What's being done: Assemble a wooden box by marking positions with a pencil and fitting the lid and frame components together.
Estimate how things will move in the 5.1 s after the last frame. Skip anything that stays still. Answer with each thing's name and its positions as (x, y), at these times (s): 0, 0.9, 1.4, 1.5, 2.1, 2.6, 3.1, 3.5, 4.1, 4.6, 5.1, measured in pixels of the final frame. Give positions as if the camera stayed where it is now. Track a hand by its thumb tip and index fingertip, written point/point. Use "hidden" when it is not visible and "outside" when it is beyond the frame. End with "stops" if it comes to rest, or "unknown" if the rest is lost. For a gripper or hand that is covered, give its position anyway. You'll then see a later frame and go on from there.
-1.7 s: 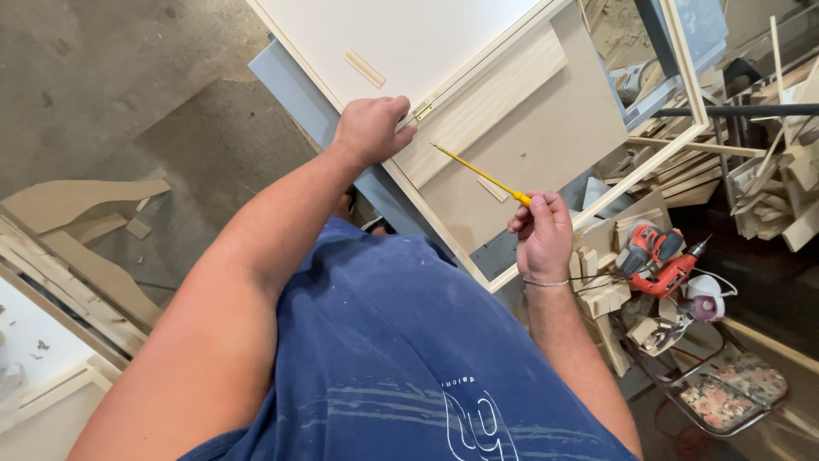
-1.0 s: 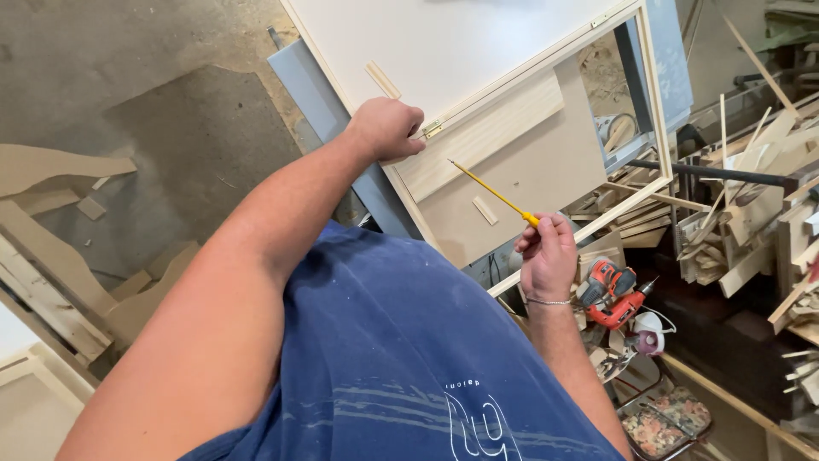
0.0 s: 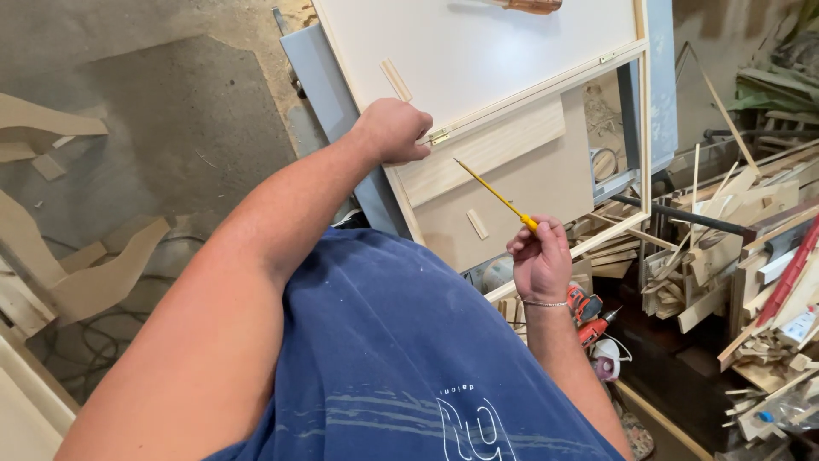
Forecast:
yellow screwdriver: (504, 201) (500, 188) (492, 159) (489, 156) (482, 149) (481, 150) (478, 150) (478, 150) (468, 152) stops
right hand: (543, 223)/(537, 218) (533, 202)/(532, 196) (527, 165)/(523, 160) (522, 160)/(517, 155) (515, 151)/(509, 150) (511, 152)/(507, 151) (508, 151)/(504, 151) (507, 152)/(503, 150) (491, 156)/(489, 155) (489, 162)/(487, 160) (487, 164)/(486, 162)

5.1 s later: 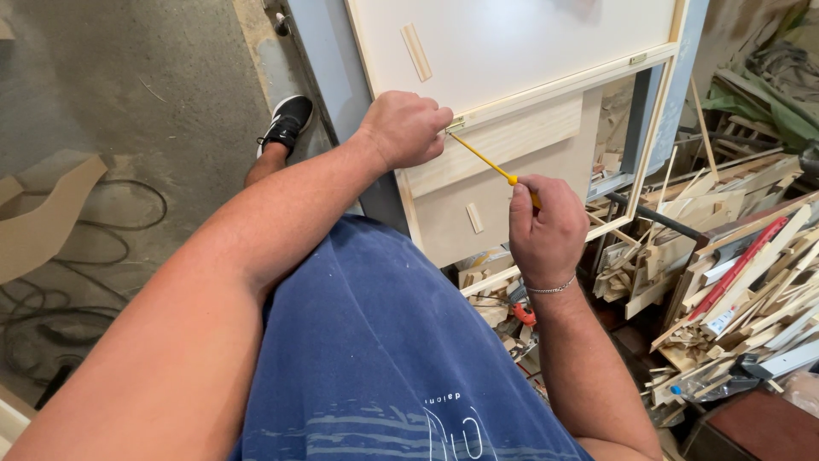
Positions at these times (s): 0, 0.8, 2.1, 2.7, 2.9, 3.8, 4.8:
yellow screwdriver: (496, 168) (492, 165) (496, 156) (497, 152) stops
right hand: (522, 183)/(519, 180) (513, 177)/(511, 176) (500, 156)/(527, 169) (507, 168)/(531, 166) (509, 167)/(536, 178) (531, 165)/(535, 156) (513, 161)/(507, 163)

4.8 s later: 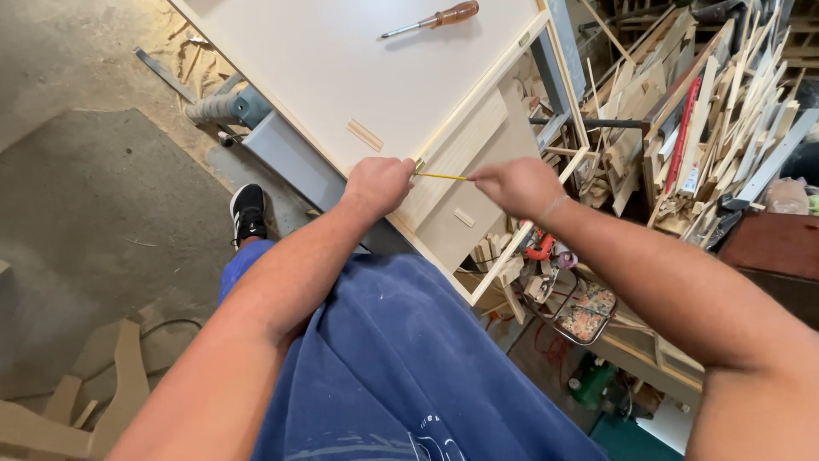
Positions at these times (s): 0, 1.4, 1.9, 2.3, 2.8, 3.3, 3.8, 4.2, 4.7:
yellow screwdriver: (459, 178) (462, 173) (460, 169) (462, 175) (452, 176) (448, 169) (451, 171) (454, 176) (445, 170)
right hand: (475, 184)/(470, 182) (480, 175)/(478, 166) (476, 173)/(470, 166) (471, 182)/(482, 176) (468, 178)/(464, 177) (469, 173)/(471, 174) (473, 180)/(463, 175) (468, 181)/(460, 177) (472, 176)/(451, 174)

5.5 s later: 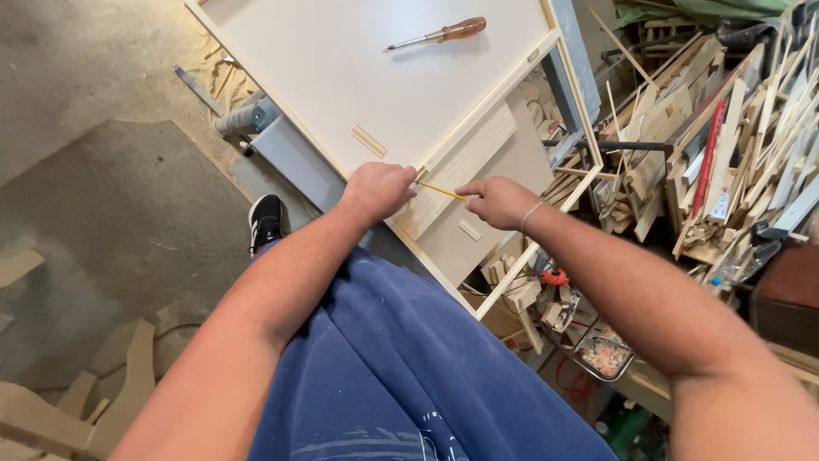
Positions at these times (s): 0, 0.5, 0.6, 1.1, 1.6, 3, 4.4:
yellow screwdriver: (454, 195) (535, 266) (511, 274) (518, 281) (519, 287) (509, 269) (463, 282)
hinged wooden lid frame: (499, 183) (498, 175) (491, 173) (494, 175) (498, 178) (401, 24) outside
left hand: (411, 196)/(403, 183) (394, 205)/(391, 198) (391, 211)/(397, 200) (377, 223)/(391, 203) (385, 244)/(399, 207) (330, 146)/(317, 166) outside
right hand: (470, 206)/(458, 197) (513, 271)/(513, 270) (503, 272)/(502, 273) (506, 278)/(505, 280) (510, 283)/(505, 286) (493, 282)/(488, 275) (455, 296)/(447, 292)

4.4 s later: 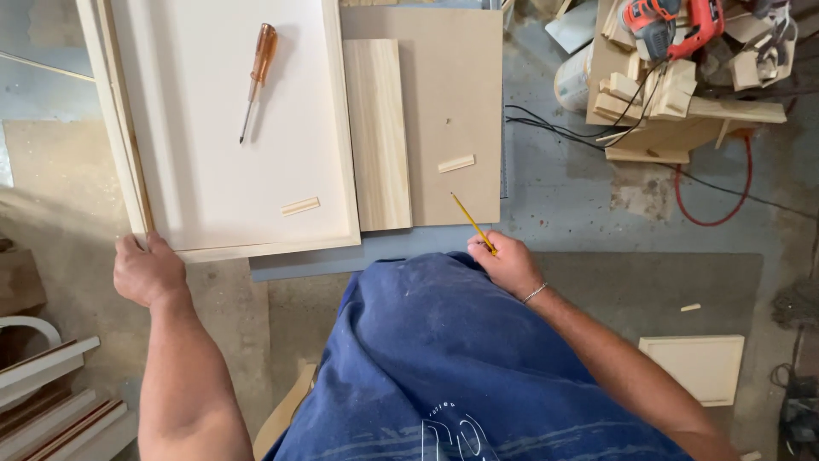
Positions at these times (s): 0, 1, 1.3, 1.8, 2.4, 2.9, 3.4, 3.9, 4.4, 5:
yellow screwdriver: (476, 227) (484, 236) (484, 237) (484, 240) (486, 236) (475, 239) (476, 237) (469, 228) (466, 218) (460, 226)
hinged wooden lid frame: (224, 77) (233, 94) (238, 98) (238, 103) (245, 118) (248, 120) (250, 128) (251, 98) (252, 102) (239, 104)
left hand: (150, 234)/(148, 251) (143, 228)/(158, 244) (146, 234)/(161, 230) (148, 229)/(153, 237) (156, 225)/(158, 232) (160, 220)/(156, 232) (136, 226)/(114, 234) (218, 241)/(194, 254) (224, 236)/(197, 251) (210, 246)/(186, 257)
right hand: (475, 248)/(472, 246) (481, 256)/(480, 256) (482, 257)/(480, 259) (483, 258)/(481, 261) (485, 257)/(483, 256) (475, 260)/(472, 256) (478, 260)/(474, 257) (470, 249)/(469, 246) (468, 238)/(468, 235) (463, 244)/(464, 248)

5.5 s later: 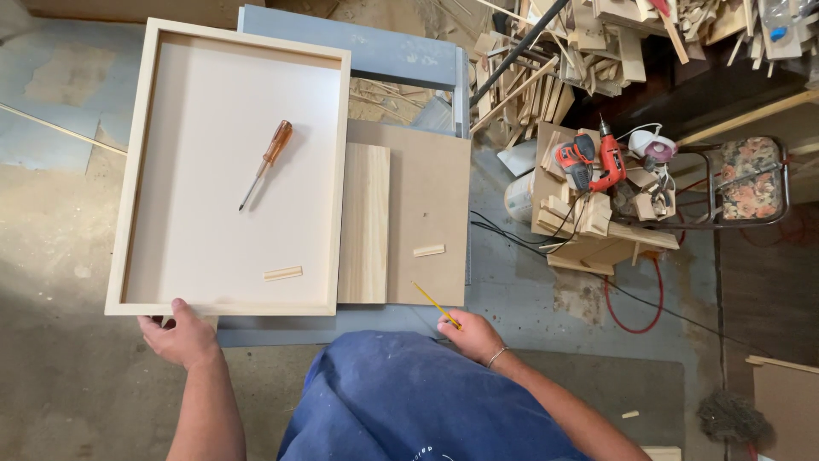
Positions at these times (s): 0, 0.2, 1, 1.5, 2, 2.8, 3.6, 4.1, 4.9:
yellow screwdriver: (440, 309) (442, 308) (444, 316) (392, 295) (332, 250) (395, 290) (509, 229) (521, 168) (359, 26)
hinged wooden lid frame: (235, 173) (235, 175) (248, 176) (241, 178) (238, 187) (249, 172) (345, 206) (436, 189) (412, 130)
left hand: (173, 302)/(141, 315) (170, 305)/(143, 312) (128, 285)/(121, 279) (123, 284)/(124, 286) (123, 286)/(125, 290) (131, 284)/(119, 287) (301, 337)/(280, 328) (483, 322)/(477, 313) (413, 347)/(408, 360)
right hand: (442, 325)/(442, 330) (444, 326)/(443, 328) (446, 334)/(446, 339) (391, 314)/(393, 322) (337, 266)/(354, 279) (397, 302)/(421, 309) (509, 244)/(505, 256) (515, 180)/(507, 188) (358, 46)/(350, 45)

